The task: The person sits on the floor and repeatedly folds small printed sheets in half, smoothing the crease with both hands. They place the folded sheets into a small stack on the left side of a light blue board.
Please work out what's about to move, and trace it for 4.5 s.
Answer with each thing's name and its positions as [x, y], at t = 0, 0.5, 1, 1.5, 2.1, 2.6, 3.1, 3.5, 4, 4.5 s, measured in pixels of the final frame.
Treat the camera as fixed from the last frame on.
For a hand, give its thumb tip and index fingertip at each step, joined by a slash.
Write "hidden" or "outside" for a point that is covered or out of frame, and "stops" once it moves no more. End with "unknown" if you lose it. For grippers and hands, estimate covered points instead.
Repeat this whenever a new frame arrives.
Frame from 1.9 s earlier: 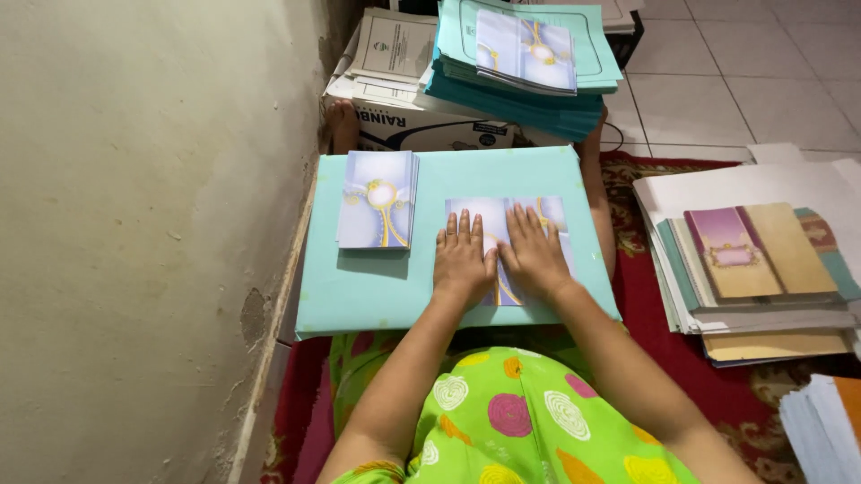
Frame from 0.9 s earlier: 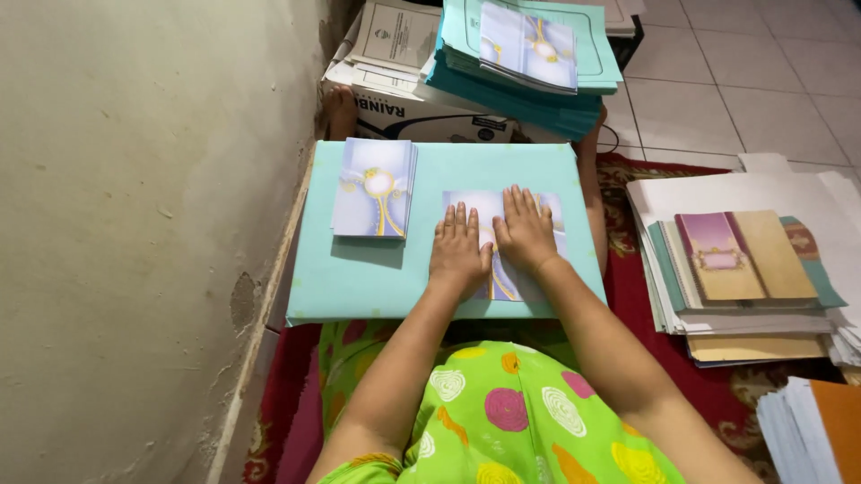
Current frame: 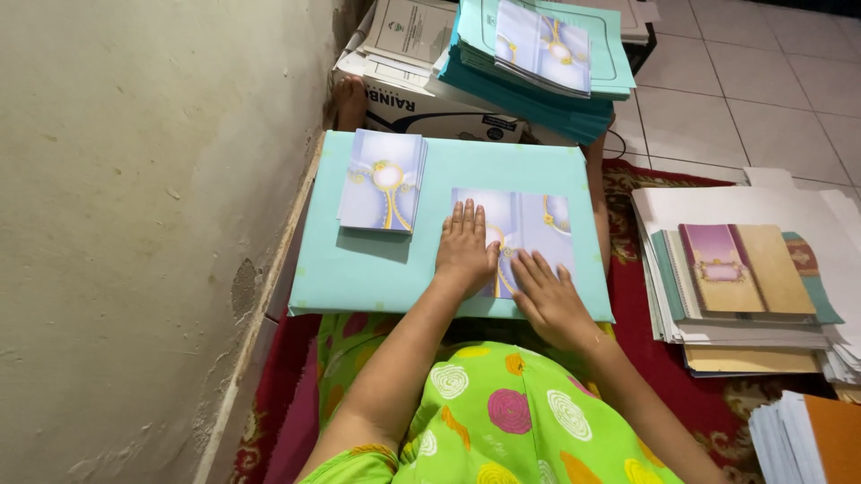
right hand: [512, 295]/[509, 261] [502, 276]/[511, 242] [501, 246]/[508, 216] [499, 226]/[507, 199] [499, 216]/[509, 191] [547, 294]/[560, 262] [502, 235]/[509, 207] [502, 283]/[508, 250] [504, 285]/[509, 253] [500, 237]/[510, 208]

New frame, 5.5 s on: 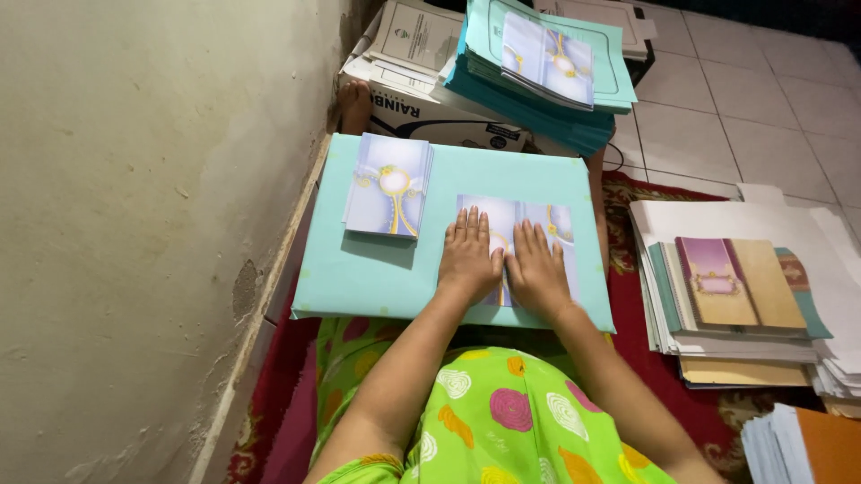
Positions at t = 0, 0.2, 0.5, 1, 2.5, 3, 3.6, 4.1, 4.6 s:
right hand: [507, 256]/[515, 227] [506, 279]/[514, 248] [503, 244]/[512, 214] [505, 225]/[514, 199] [504, 244]/[517, 218] [507, 261]/[515, 233] [542, 302]/[555, 270] [560, 297]/[576, 271] [541, 264]/[560, 238]

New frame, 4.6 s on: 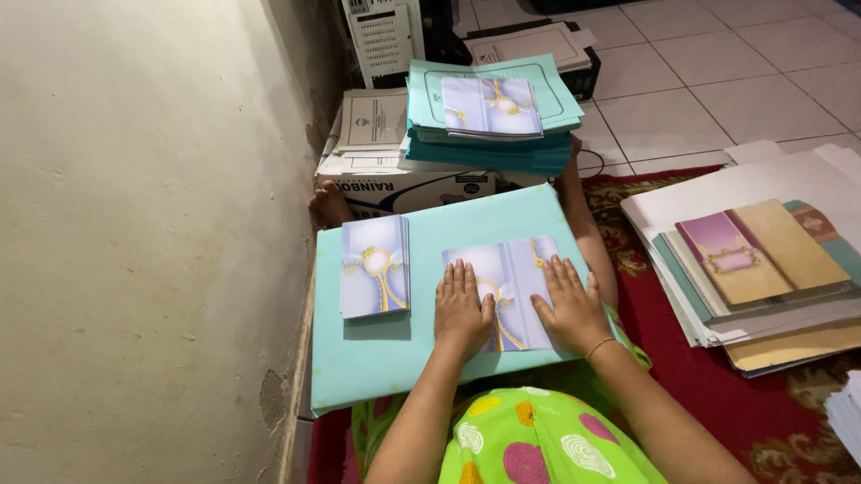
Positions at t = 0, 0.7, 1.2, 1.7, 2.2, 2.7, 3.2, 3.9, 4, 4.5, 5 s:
left hand: [491, 295]/[468, 267] [520, 275]/[506, 246] [511, 276]/[499, 245] [519, 282]/[510, 250] [481, 347]/[465, 310] [521, 274]/[506, 245] [521, 294]/[507, 260] [525, 277]/[502, 246] [530, 303]/[516, 265] [496, 358]/[470, 321] [528, 311]/[517, 271]

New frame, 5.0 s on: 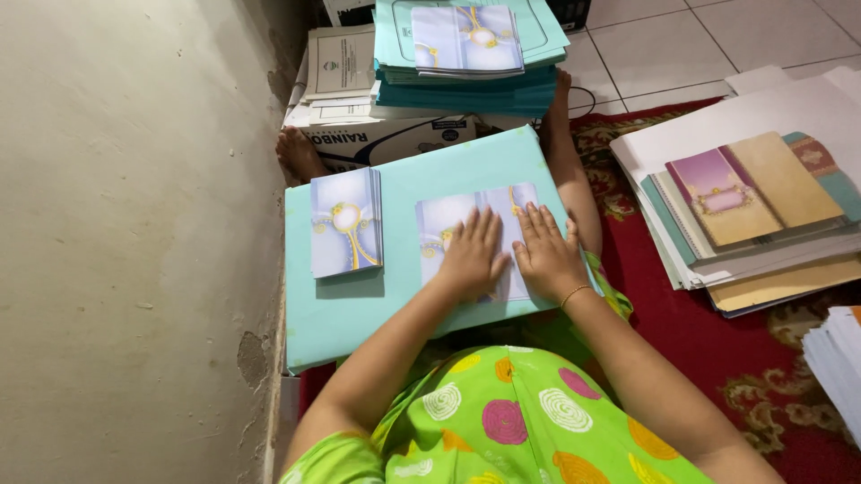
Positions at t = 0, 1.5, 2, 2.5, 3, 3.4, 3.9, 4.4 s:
left hand: [509, 258]/[498, 217] [463, 299]/[447, 263] [506, 243]/[492, 209] [514, 287]/[508, 245] [512, 291]/[507, 248] [509, 258]/[496, 219] [459, 300]/[438, 264] [508, 247]/[491, 208]

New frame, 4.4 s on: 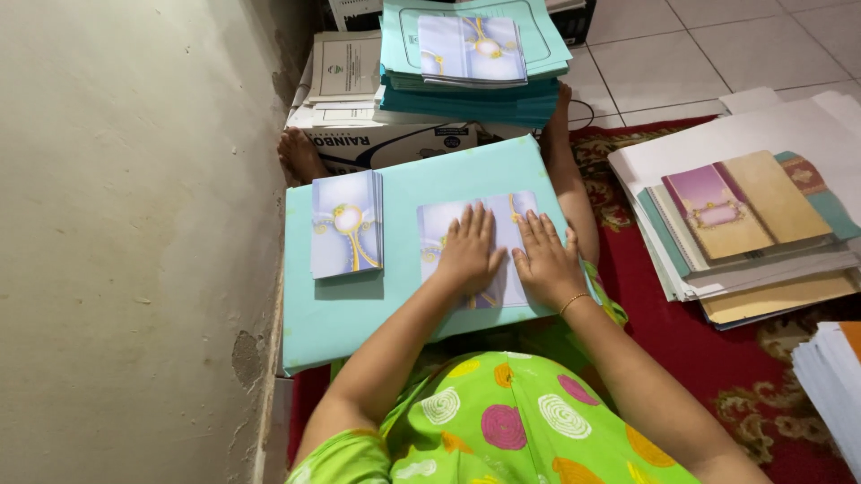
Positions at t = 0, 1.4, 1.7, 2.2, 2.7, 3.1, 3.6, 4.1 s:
lavender and gold printed sheet: [344, 223] [344, 223] [344, 223] [344, 223] [342, 227] [384, 242] [469, 248] [499, 250]
left hand: [507, 251]/[491, 212] [508, 295]/[492, 255] [463, 278]/[433, 249] [469, 281]/[462, 250] [385, 278]/[358, 227] [390, 301]/[389, 271] [454, 300]/[414, 258] [479, 290]/[460, 265]
right hand: [514, 251]/[518, 219] [515, 249]/[519, 220] [514, 250]/[527, 223] [487, 270]/[488, 239] [494, 264]/[499, 233] [482, 265]/[477, 243] [497, 273]/[503, 237] [507, 274]/[500, 250]

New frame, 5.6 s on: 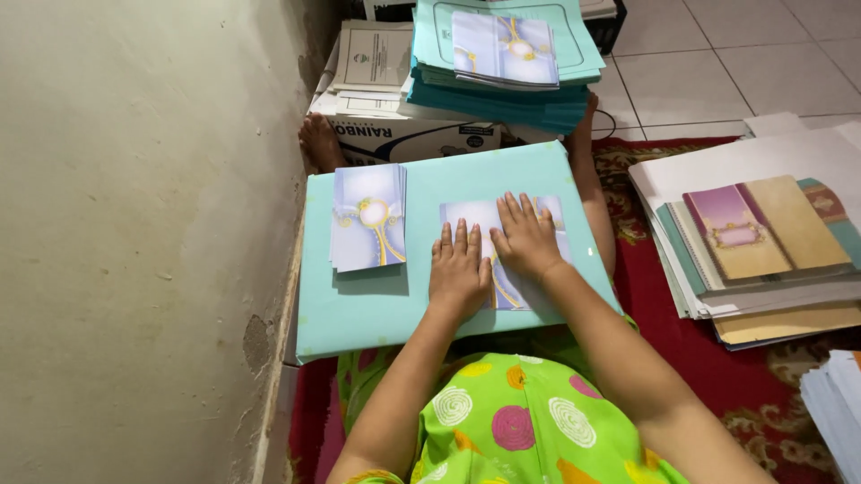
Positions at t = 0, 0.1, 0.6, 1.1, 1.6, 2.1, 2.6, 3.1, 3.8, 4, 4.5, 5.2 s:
right hand: [491, 231]/[498, 202] [491, 232]/[499, 202] [487, 236]/[492, 205] [492, 260]/[493, 228] [511, 308]/[502, 271] [513, 307]/[509, 273] [503, 283]/[503, 248] [497, 250]/[500, 217] [506, 281]/[508, 248] [547, 313]/[547, 277] [498, 256]/[502, 225] [492, 236]/[501, 206]

